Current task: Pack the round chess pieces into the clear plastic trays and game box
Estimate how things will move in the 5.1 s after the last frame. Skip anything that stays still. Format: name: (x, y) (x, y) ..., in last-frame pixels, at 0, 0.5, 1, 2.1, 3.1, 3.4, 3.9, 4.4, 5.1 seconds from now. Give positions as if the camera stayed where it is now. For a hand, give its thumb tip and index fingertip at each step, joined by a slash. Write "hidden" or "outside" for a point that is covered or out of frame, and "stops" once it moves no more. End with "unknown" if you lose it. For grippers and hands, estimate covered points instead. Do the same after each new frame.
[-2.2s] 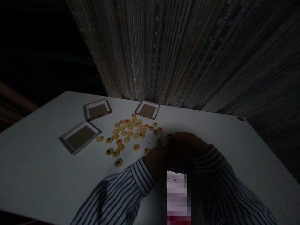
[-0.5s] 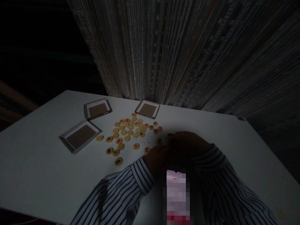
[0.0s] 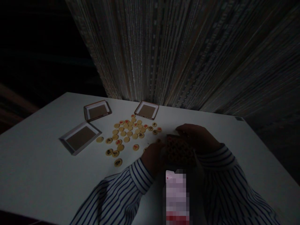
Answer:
round wooden chess piece: (158, 141) (158, 141) (158, 141) hidden (167, 128) (169, 131) (171, 129) (173, 127) (174, 130)
left hand: (165, 154)/(166, 145) (156, 145)/(157, 139) (158, 142)/(159, 137) (162, 133)/(163, 131) (168, 133)/(170, 124) (170, 136)/(170, 130) (170, 133)/(171, 127) (172, 128)/(170, 125) (170, 129)/(169, 123)
right hand: (179, 133)/(176, 132) (183, 129)/(178, 128) (181, 132)/(176, 130) (180, 132)/(176, 129) (178, 130)/(175, 129) (174, 131)/(173, 129) (177, 130)/(176, 131) (175, 131)/(172, 128) (175, 132)/(172, 128)

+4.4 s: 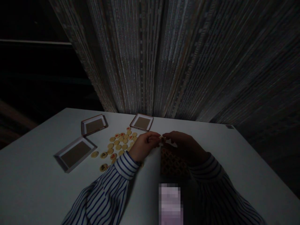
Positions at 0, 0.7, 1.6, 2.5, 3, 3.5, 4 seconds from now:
round wooden chess piece: (164, 140) (165, 142) (168, 142) (168, 146) hidden hidden hidden
left hand: (162, 141)/(161, 137) (161, 141)/(160, 136) (162, 171)/(163, 156) (164, 175)/(166, 158) stops
right hand: (165, 144)/(162, 140) (166, 145)/(163, 141) (167, 147)/(165, 143) (166, 149)/(166, 147) (164, 149)/(165, 149) stops

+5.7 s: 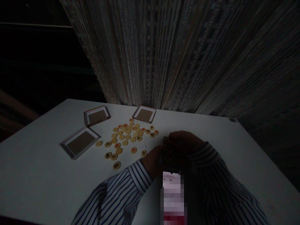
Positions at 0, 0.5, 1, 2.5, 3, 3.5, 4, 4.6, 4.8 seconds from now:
left hand: (167, 163)/(167, 147) (168, 163)/(168, 148) (167, 162)/(167, 147) (165, 165)/(166, 147) (163, 162)/(165, 147) (162, 159)/(163, 145) (159, 154)/(161, 154) (143, 125)/(144, 124) (147, 125)/(149, 121)
right hand: (171, 142)/(171, 142) (169, 145)/(167, 146) (170, 144)/(170, 144) (191, 152)/(184, 149) (190, 152)/(182, 147) (190, 153)/(185, 147) (192, 151)/(188, 148) (194, 136)/(189, 134) (189, 127)/(185, 124)

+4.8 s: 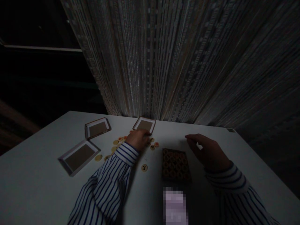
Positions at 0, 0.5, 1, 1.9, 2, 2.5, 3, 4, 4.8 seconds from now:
round wooden chess piece with black character: (152, 140) hidden hidden (159, 132) (161, 134) (169, 146) (169, 153) hidden hidden
left hand: (147, 138)/(149, 134) (153, 139)/(151, 138) (153, 139)/(151, 139) (160, 135)/(160, 127) (163, 137)/(163, 129) (172, 151)/(172, 145) (172, 158)/(169, 151) (172, 153)/(173, 151) (170, 154)/(172, 152)
right hand: (189, 141)/(185, 138) (182, 137)/(178, 135) (181, 138)/(177, 136) (184, 139)/(180, 136) (185, 139)/(181, 136) (185, 145)/(180, 141) (177, 157)/(170, 152) stops

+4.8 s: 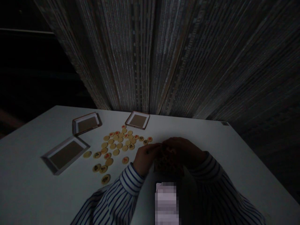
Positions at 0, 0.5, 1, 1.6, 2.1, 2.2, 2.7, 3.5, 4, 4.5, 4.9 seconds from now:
left hand: (161, 149)/(163, 146) (156, 148)/(158, 145) (154, 152)/(156, 148) (154, 153)/(156, 149) (154, 152)/(156, 148) (154, 153)/(156, 149) (154, 152)/(156, 149) (154, 153)/(156, 149) (154, 153)/(156, 149) (149, 148)/(151, 144) (129, 147)/(130, 143)
right hand: (166, 152)/(161, 147) (167, 150)/(164, 147) (168, 148)/(166, 147) (167, 148)/(167, 148) (166, 149)/(166, 148) (166, 149)/(166, 148) (167, 148)/(166, 148) (167, 148)/(165, 149) (167, 148)/(165, 149) (169, 147)/(168, 147) (168, 151)/(166, 150)

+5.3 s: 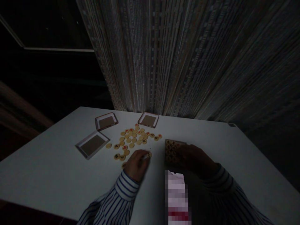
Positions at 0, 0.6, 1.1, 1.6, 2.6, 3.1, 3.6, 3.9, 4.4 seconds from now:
round wooden chess piece with black cross-like character: (149, 154) (151, 154) (152, 155) (152, 156) (155, 156) hidden hidden hidden hidden
left hand: (146, 157)/(148, 152) (149, 158)/(152, 150) (150, 158)/(152, 150) (153, 158)/(153, 149) (160, 157)/(156, 153) (173, 149)/(171, 149) (177, 151)/(176, 149) (178, 152)/(178, 152) (167, 148)/(167, 147)
right hand: (177, 155)/(175, 154) (170, 165)/(165, 161) (172, 165)/(167, 161) (176, 162)/(172, 159) (176, 163)/(171, 161) (181, 159)/(177, 158) (183, 157)/(178, 153) (182, 157)/(179, 151) (186, 155)/(184, 148)

